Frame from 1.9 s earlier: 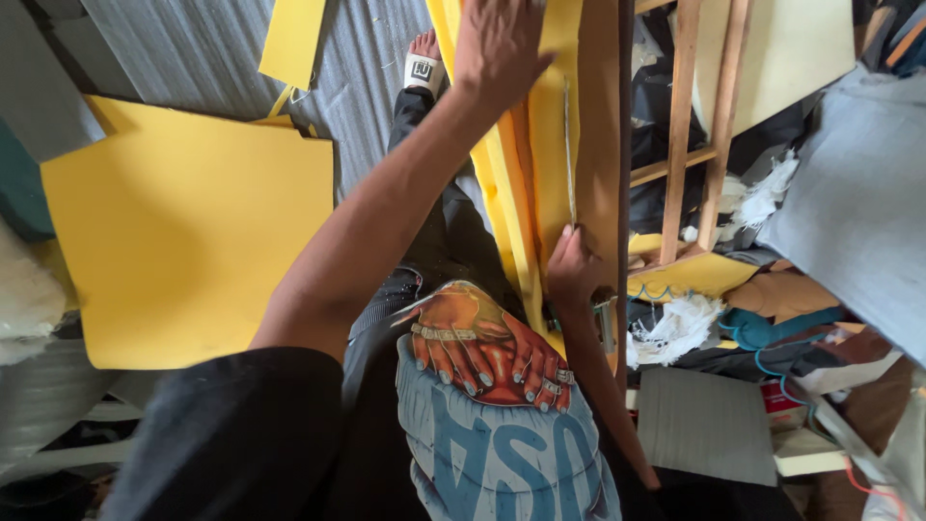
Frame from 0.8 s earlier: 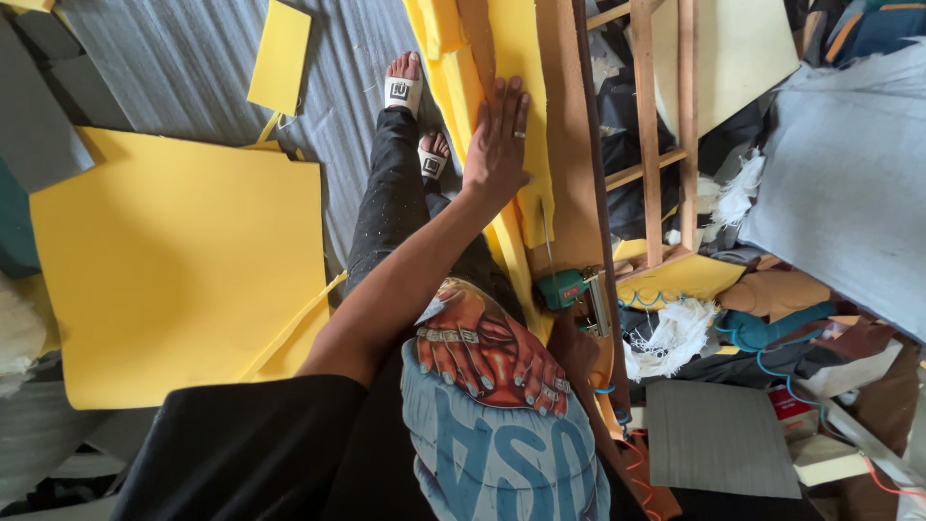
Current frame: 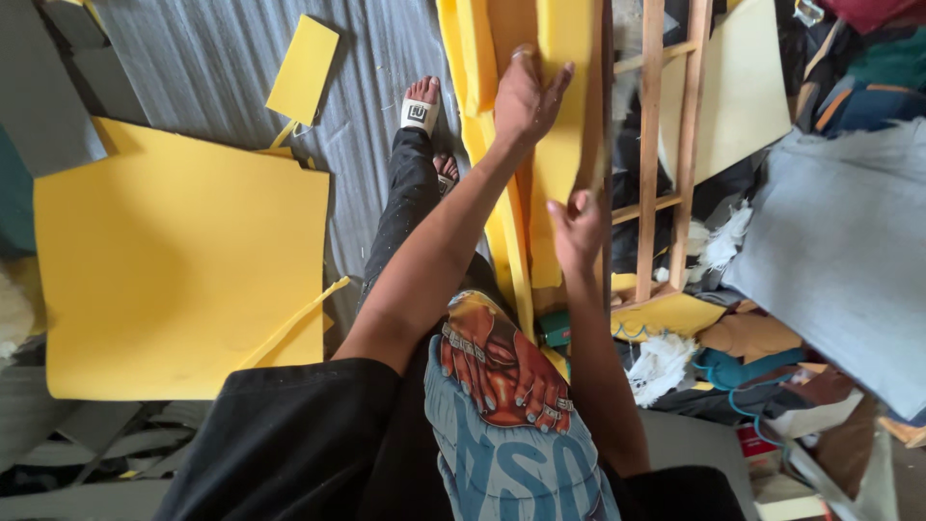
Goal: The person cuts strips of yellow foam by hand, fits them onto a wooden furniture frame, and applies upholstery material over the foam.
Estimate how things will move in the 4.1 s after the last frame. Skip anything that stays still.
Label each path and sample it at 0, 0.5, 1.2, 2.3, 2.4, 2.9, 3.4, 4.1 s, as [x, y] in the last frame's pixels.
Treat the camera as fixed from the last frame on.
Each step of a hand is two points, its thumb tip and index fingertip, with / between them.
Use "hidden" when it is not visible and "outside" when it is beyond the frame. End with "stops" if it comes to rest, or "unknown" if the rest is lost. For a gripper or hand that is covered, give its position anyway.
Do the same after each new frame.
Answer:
long metal blade: [598, 156] [629, 44] [579, 100] [566, 232] [555, 224] [663, 308] stops
long yellow foam strip: [566, 94] [568, 70] [557, 56] [550, 30] [556, 24] [740, 133] [726, 336] [654, 361]
left hand: [569, 66]/[542, 64] [569, 62]/outside [564, 145]/[561, 68] [547, 47]/[503, 5] [556, 31]/[535, 25] [590, 283]/[590, 239] [829, 329]/[803, 199] [756, 279]/[708, 240]
right hand: [551, 201]/[572, 205] [587, 76]/[600, 67] [580, 164]/[582, 171] [588, 285]/[593, 282] [578, 271]/[588, 264] [736, 222]/[711, 171] [742, 466]/[748, 302] [765, 452]/[816, 351]

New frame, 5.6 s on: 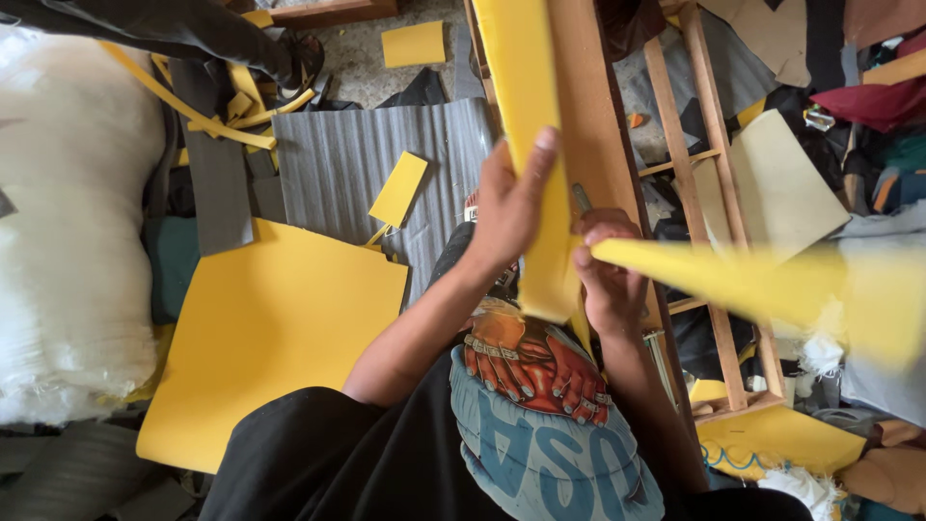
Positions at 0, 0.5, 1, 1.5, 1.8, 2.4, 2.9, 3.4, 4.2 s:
long yellow foam strip: [532, 123] [571, 122] [545, 141] [512, 147] [486, 150] [487, 158] [475, 145] [438, 140] [450, 93]
narrow yellow foam strip: [694, 272] [704, 141] [640, 195] [639, 174] [614, 192] [620, 175] [583, 176] [586, 191] [486, 169]
left hand: [546, 137]/[556, 156] [573, 196]/[560, 182] [562, 213]/[556, 200] [528, 157]/[527, 165] [492, 137]/[497, 157] [498, 156]/[503, 172] [484, 150]/[491, 161] [425, 119]/[438, 130] [464, 129]/[481, 105]
right hand: [579, 251]/[591, 234] [562, 237]/[570, 202] [575, 215]/[584, 190] [545, 223]/[550, 202] [535, 234]/[539, 208] [519, 238]/[523, 216] [513, 228]/[522, 194] [522, 217]/[529, 191] [445, 251]/[456, 205]

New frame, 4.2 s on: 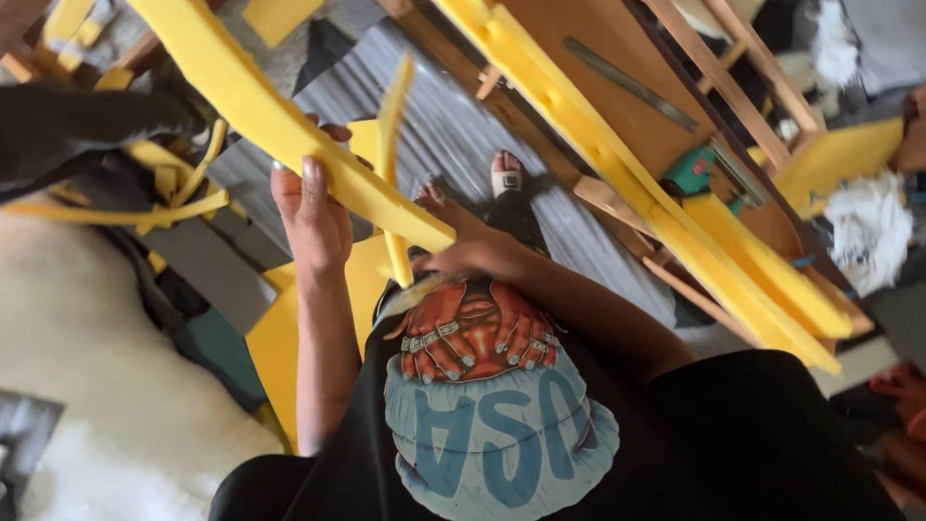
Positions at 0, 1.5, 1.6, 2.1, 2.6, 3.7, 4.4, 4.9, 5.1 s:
long yellow foam strip: [289, 133] [547, 112] [541, 101] [543, 77] [568, 89] [558, 97] [575, 143] [571, 152] [578, 159]
left hand: [312, 161]/[314, 126] [509, 36]/[506, 26] [511, 32]/[506, 23] [517, 14]/[499, 42] [589, 115]/[603, 94] [579, 138]/[613, 120] [564, 149]/[600, 128] [496, 35]/[470, 27] [502, 30]/[471, 25]
right hand: [409, 261]/[386, 217] [661, 194]/[658, 195] [663, 189]/[661, 190] [670, 163]/[666, 181] [665, 184]/[684, 186] [625, 175]/[662, 156] [606, 170]/[632, 150] [585, 194]/[630, 158] [587, 198]/[632, 163]

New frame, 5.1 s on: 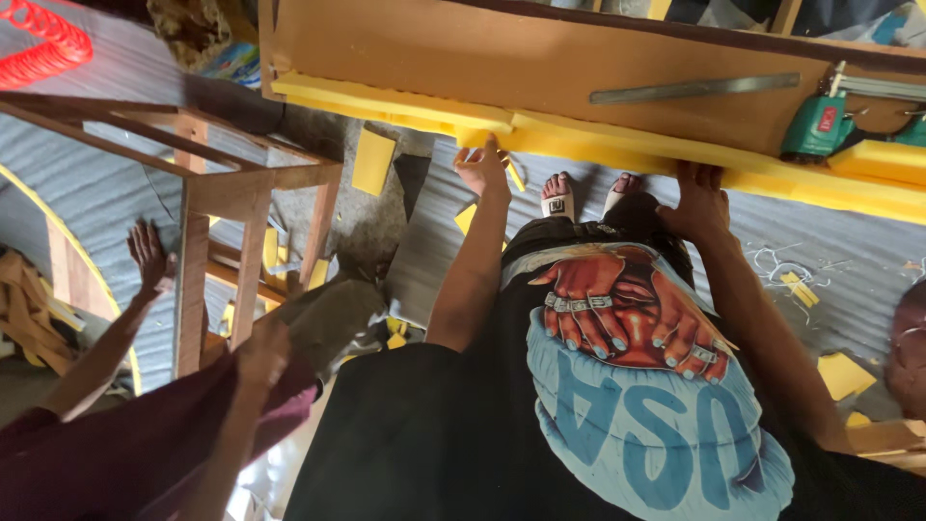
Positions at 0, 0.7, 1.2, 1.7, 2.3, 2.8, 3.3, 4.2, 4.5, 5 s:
long yellow foam strip: [651, 155] [654, 162] [664, 163] [678, 155] [647, 150] [618, 153] stops
wide yellow foam strip: [890, 164] [890, 164] [890, 164] [890, 164] [890, 164] [890, 164] [804, 159] [421, 188] [385, 155] [400, 144]
left hand: [489, 137]/[467, 147] [495, 127]/[493, 136] [527, 136]/[501, 133] [535, 136]/[489, 116] [548, 139]/[490, 121] [547, 143]/[491, 124] [554, 211]/[538, 172] [380, 190]/[380, 189] [342, 149]/[345, 145] [357, 147]/[330, 153]
right hand: [658, 211]/[687, 151] [665, 215]/[692, 159] [669, 215]/[695, 161] [676, 209]/[705, 154] [645, 212]/[659, 157] [711, 191]/[721, 162] [830, 171]/[834, 143] [492, 202]/[501, 169] [487, 177]/[494, 158] [499, 167]/[505, 149]

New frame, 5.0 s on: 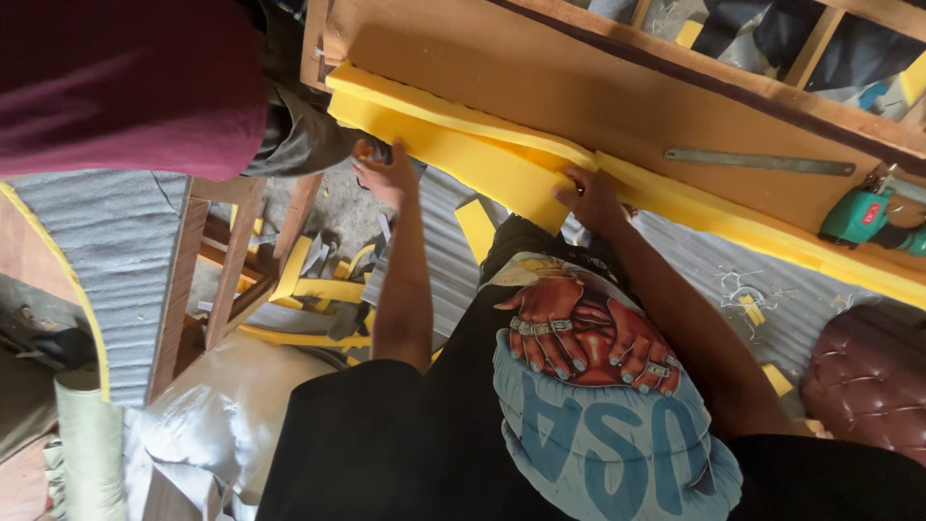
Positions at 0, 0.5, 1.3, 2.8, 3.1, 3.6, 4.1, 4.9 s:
long metal blade: [760, 162] [760, 162] [760, 162] [570, 33] [474, 79] [378, 27] [419, 97] [469, 138]
wide yellow foam strip: [460, 153] [454, 186] [479, 245] [507, 130] [498, 100] [465, 71] [469, 70] [448, 77]
left hand: [396, 141]/[365, 143] [520, 189]/[523, 186] [485, 204]/[479, 202] [444, 112]/[446, 101] [447, 104]/[431, 84] [452, 109]/[436, 94] [419, 123]/[415, 109] [307, 149]/[308, 108]
right hand: [554, 193]/[561, 174] [558, 200]/[561, 176] [584, 206]/[580, 203] [634, 127]/[623, 111] [564, 184]/[561, 174] [509, 137]/[522, 128] [521, 156]/[528, 151] [595, 222]/[589, 213]

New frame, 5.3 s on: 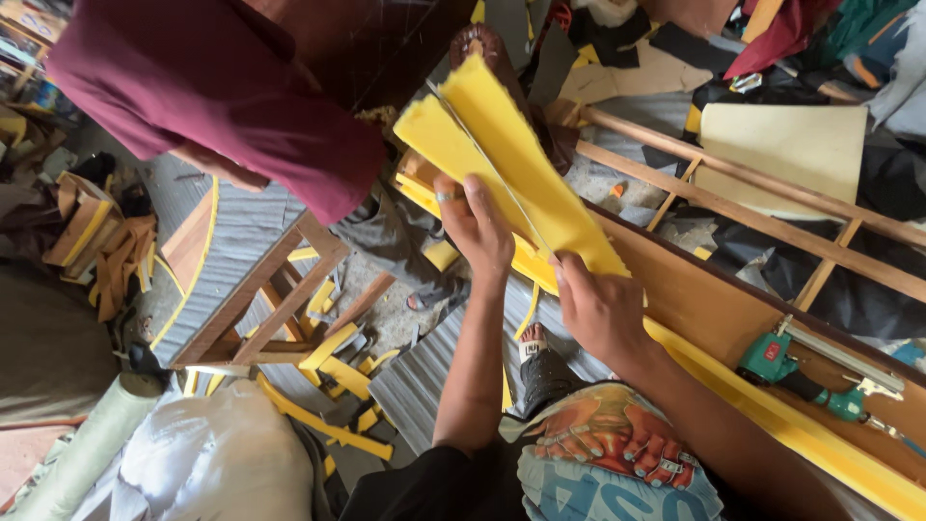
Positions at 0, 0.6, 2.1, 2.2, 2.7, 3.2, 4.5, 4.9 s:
long metal blade: [493, 169] [451, 137] [505, 180] [499, 189] [537, 224] [558, 254] [535, 229] [581, 279]
wide yellow foam strip: [518, 177] [495, 164] [514, 166] [508, 171] [518, 181] [525, 190] [486, 154] [442, 144]
left hand: [469, 179]/[470, 175] [482, 183]/[504, 184] [497, 183]/[536, 154] [480, 183]/[531, 157] [481, 182]/[532, 162] [476, 177]/[530, 153] [464, 188]/[516, 141] [424, 179]/[475, 126]
right hand: [558, 271]/[555, 260] [542, 235]/[544, 227] [566, 255]/[568, 249] [565, 255]/[567, 252] [597, 289]/[594, 279] [627, 328]/[622, 318] [611, 303]/[616, 302] [653, 344]/[649, 329]

